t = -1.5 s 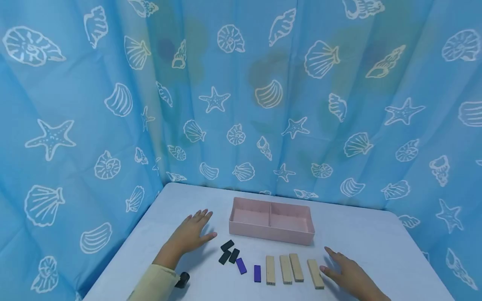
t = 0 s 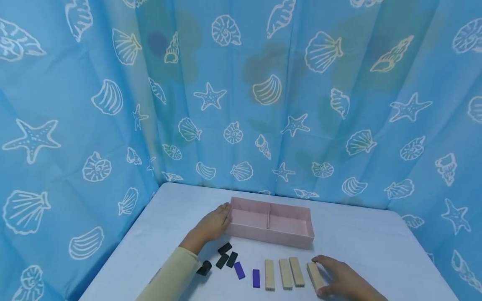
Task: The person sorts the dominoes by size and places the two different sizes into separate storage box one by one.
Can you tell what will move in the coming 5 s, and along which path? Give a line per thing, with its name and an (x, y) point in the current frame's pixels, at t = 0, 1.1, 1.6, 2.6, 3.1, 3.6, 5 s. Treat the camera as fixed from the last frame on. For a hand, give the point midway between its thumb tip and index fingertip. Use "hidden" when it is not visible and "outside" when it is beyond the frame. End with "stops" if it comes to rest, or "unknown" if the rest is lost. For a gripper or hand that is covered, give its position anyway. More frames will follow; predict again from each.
large wooden domino: (316, 277) (309, 251) (300, 225) (274, 219) stops
right hand: (314, 272) (310, 242) (302, 217) (276, 217) (275, 220) (274, 220) (283, 217)

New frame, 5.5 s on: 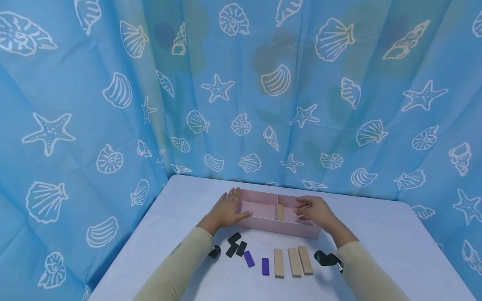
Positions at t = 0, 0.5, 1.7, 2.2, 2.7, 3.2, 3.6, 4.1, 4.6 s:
large wooden domino: (305, 260) (305, 260) (305, 260) (305, 260) (305, 261) (306, 262) (309, 260) (307, 253) (307, 236)
right hand: (296, 202) (304, 208) (309, 241) (307, 248) (304, 251) (306, 251) (308, 246) (308, 237) (310, 223)

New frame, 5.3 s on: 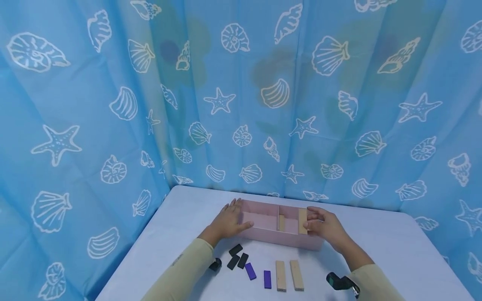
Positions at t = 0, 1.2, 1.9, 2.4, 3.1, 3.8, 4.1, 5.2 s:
large wooden domino: (303, 221) (292, 221) (289, 223) stops
right hand: (305, 212) (295, 215) (293, 220) (292, 223) (290, 223) (299, 216) (304, 216) (302, 239)

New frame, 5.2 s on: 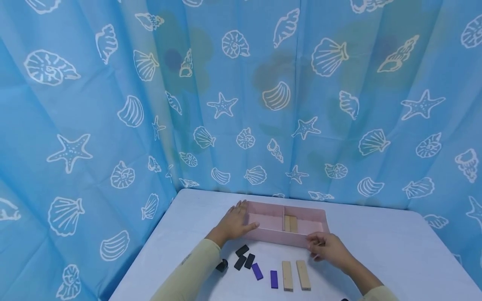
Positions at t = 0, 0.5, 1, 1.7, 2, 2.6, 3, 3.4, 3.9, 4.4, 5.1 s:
large wooden domino: (304, 274) (304, 274) (304, 274) (305, 273) (304, 268) (306, 230) (307, 221) (304, 219) (302, 222) (302, 225) (300, 226)
right hand: (308, 239) (304, 258) (300, 266) (303, 260) (303, 252) (306, 220) (307, 215) (305, 213) (303, 219) (304, 222) (304, 224)

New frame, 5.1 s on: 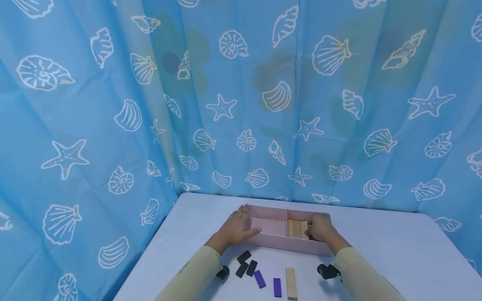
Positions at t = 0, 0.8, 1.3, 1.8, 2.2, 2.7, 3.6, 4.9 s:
right hand: (308, 228) (308, 228) (307, 229) (311, 226) (313, 219) (308, 224) (295, 257) (291, 273)

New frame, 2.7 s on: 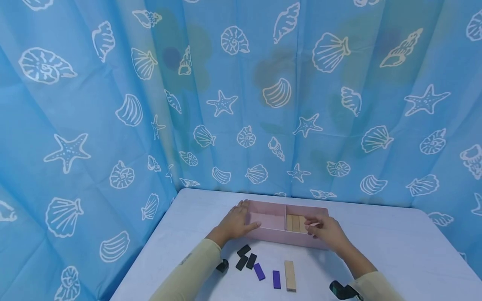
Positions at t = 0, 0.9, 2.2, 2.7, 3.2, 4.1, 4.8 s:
large wooden domino: (290, 275) (290, 275) (290, 275) (291, 274) (296, 264) (310, 232) (312, 220)
right hand: (307, 218) (294, 251) (290, 266) (292, 259) (300, 246) (311, 224) (313, 213)

